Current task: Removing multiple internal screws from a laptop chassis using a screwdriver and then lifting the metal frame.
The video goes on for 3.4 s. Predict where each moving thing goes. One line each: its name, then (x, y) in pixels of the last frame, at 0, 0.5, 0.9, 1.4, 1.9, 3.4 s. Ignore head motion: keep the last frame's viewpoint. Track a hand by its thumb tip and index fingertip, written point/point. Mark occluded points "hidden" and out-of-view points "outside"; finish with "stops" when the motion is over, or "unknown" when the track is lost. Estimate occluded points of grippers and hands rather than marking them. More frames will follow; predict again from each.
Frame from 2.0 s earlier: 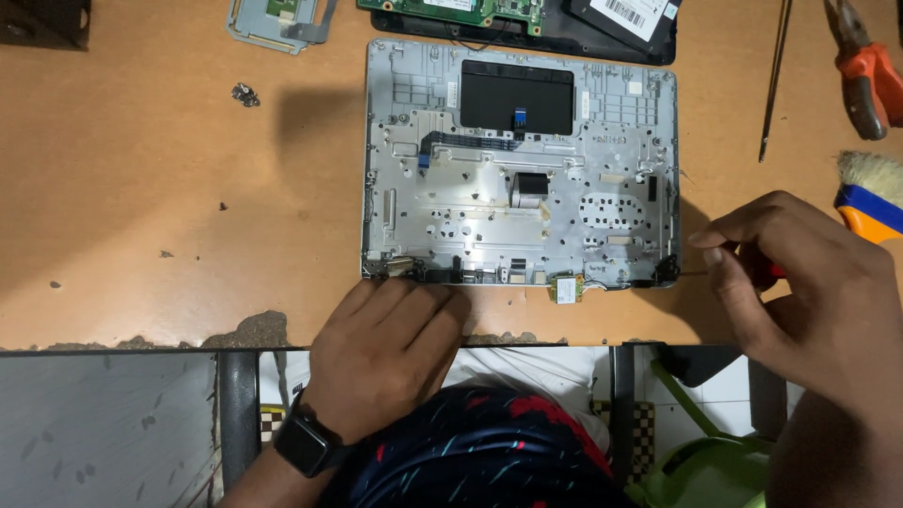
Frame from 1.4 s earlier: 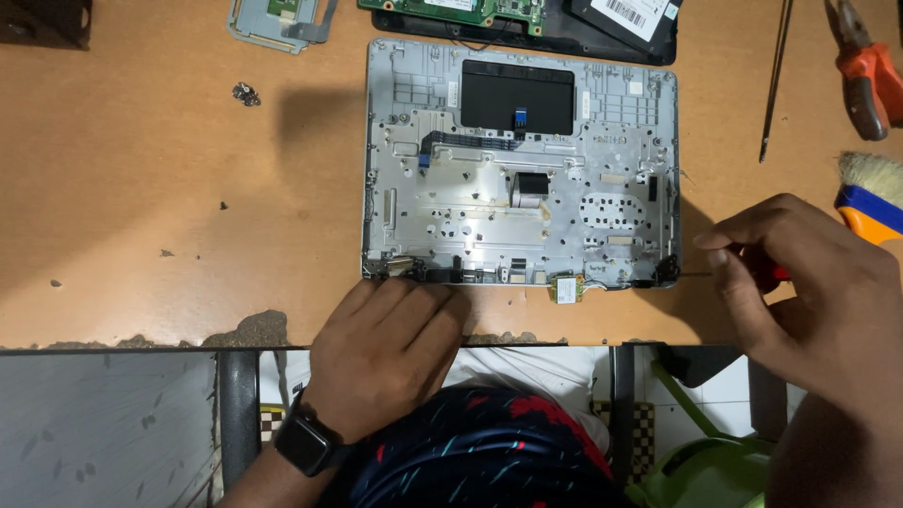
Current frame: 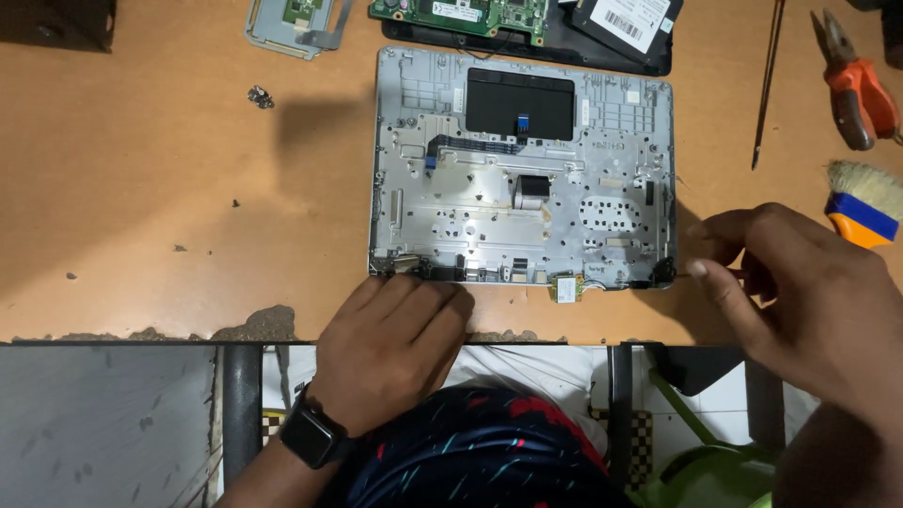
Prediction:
red-handled screwdriver: (736, 274) (725, 276) (720, 277) (718, 276) (721, 277) (713, 284)
left hand: (468, 306)/(465, 301) (467, 306)/(462, 302) (465, 311)/(463, 302) (472, 311)/(466, 302) (479, 313)/(466, 309) (654, 280)/(664, 274)
right hand: (703, 270)/(707, 250) (751, 268)/(724, 239) (748, 276)/(722, 248) (737, 286)/(731, 272) (736, 297)/(738, 285) (736, 289)/(732, 262)

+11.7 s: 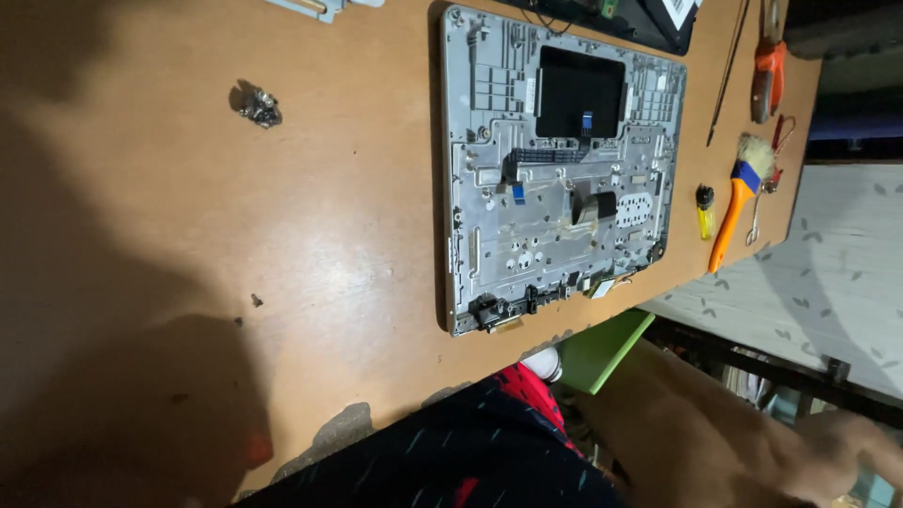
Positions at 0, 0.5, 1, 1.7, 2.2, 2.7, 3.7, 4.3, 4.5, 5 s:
red-handled screwdriver: hidden hidden outside (604, 420) (646, 368) (595, 364) (583, 384) (582, 359) (565, 395) hidden

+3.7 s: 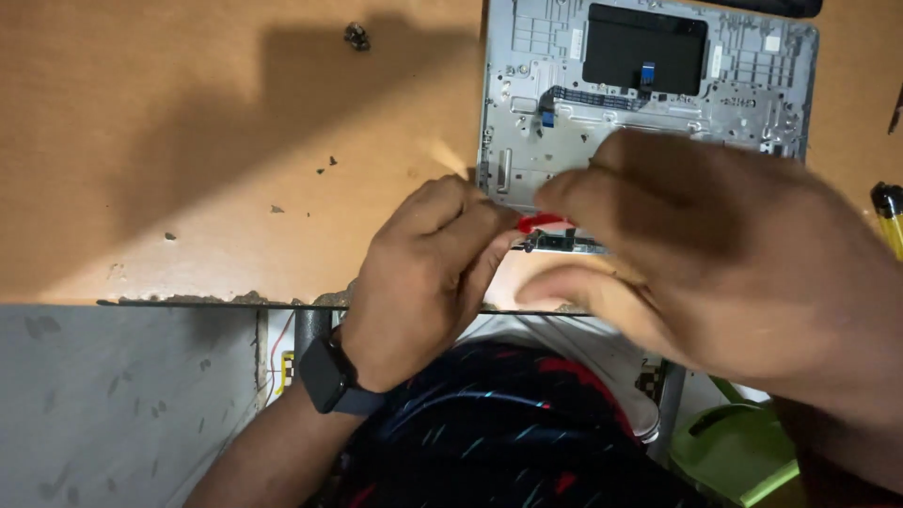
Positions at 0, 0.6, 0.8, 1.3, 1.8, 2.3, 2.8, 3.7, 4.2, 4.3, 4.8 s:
red-handled screwdriver: (536, 222) (543, 206) (516, 224) hidden hidden hidden hidden (534, 227) (532, 235) (540, 234) (618, 264)
small dark screw: hidden hidden hidden hidden hidden hidden hidden hidden hidden (495, 243) (298, 208)
left hand: (512, 235)/(519, 224) (522, 224)/(516, 227) (519, 235)/(537, 204) (521, 237)/(539, 210) (511, 231)/(530, 208) (509, 227)/(519, 222) (516, 232)/(517, 232) (464, 220)/(502, 195) (496, 244)/(497, 232) (485, 242)/(490, 230) (290, 210)/(286, 198)
right hand: (535, 312)/(545, 200) (541, 282)/(575, 175) (583, 241)/(534, 209) (580, 235)/(529, 232) (545, 260)/(499, 245) (577, 256)/(511, 209) (555, 253)/(507, 202) (568, 246)/(543, 206) (572, 252)/(542, 220) (573, 252)/(553, 225) (642, 273)/(635, 235)

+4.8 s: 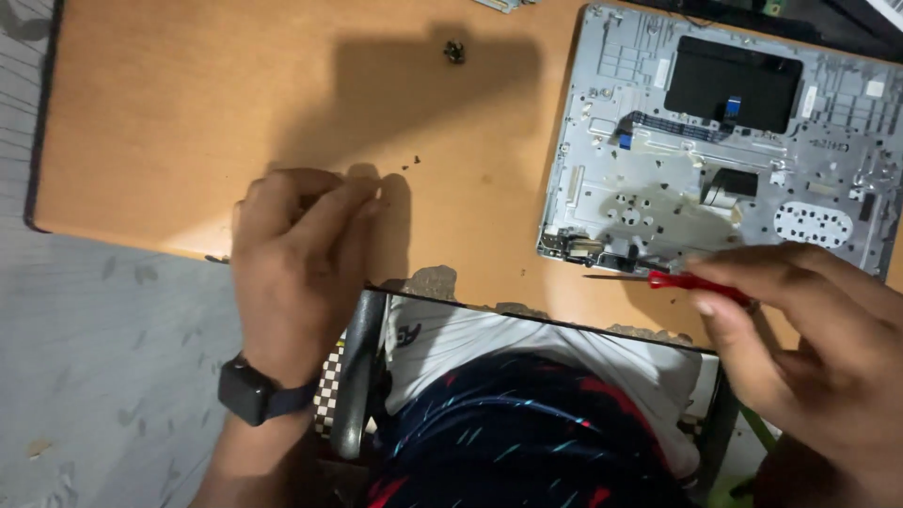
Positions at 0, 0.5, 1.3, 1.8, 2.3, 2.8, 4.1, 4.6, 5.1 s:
red-handled screwdriver: (677, 282) (712, 295) (756, 326) (678, 342) (676, 343) (675, 348) (749, 346) (733, 417) hidden
small dark screw: (378, 193) (391, 187) (411, 178) stops
small metal hinge piece: (580, 248) (580, 248) (580, 248) (593, 288) (589, 287) (586, 253) stops
left hand: (374, 194)/(372, 183) (378, 194)/(373, 156) (549, 266)/(556, 226) (593, 306)/(592, 286) (578, 310)/(591, 280) (528, 254)/(522, 251) (575, 250)/(578, 238) (576, 247)/(586, 235) (561, 253)/(573, 228)
right hand: (702, 294)/(699, 256) (738, 317)/(744, 271) (793, 333)/(779, 305) (687, 337)/(663, 321) (676, 342)/(656, 324) (682, 348)/(659, 331) (754, 344)/(711, 332) (733, 395)/(705, 390) (863, 358)/(901, 329)

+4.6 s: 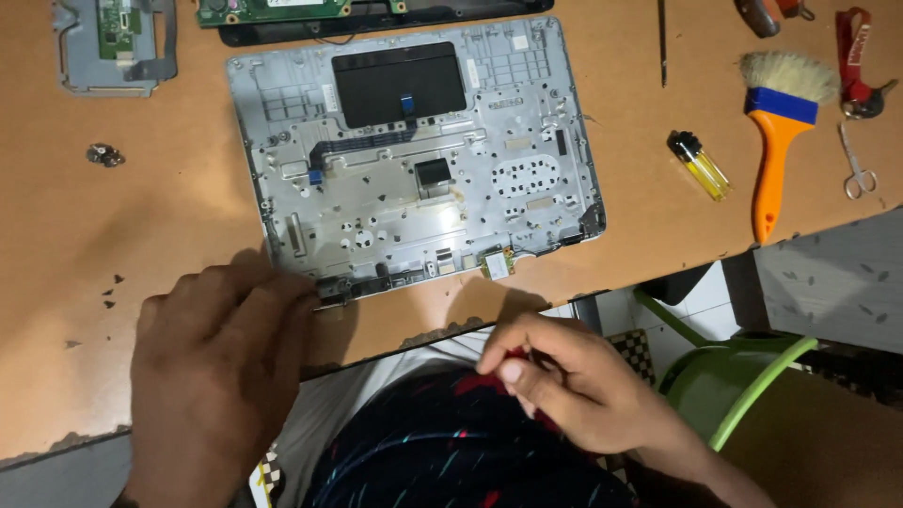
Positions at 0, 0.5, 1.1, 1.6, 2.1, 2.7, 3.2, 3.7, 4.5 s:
silver laptop chassis frame: (420, 161) (420, 161) (405, 163) (402, 165) stops
left hand: (306, 298)/(305, 283) (299, 308)/(295, 281) (318, 315)/(300, 247) (317, 314)/(297, 248) (317, 316)/(295, 246) (319, 315)/(297, 250) (316, 318)/(298, 250) (318, 316)/(294, 253) (324, 317)/(296, 251)
right hand: (503, 367)/(484, 371) (613, 273)/(627, 236) (603, 246)/(598, 216) (595, 250)/(610, 218) (597, 251)/(604, 217) (598, 251)/(605, 219) (604, 252)/(608, 222) (602, 254)/(613, 223) (593, 246)/(599, 218)

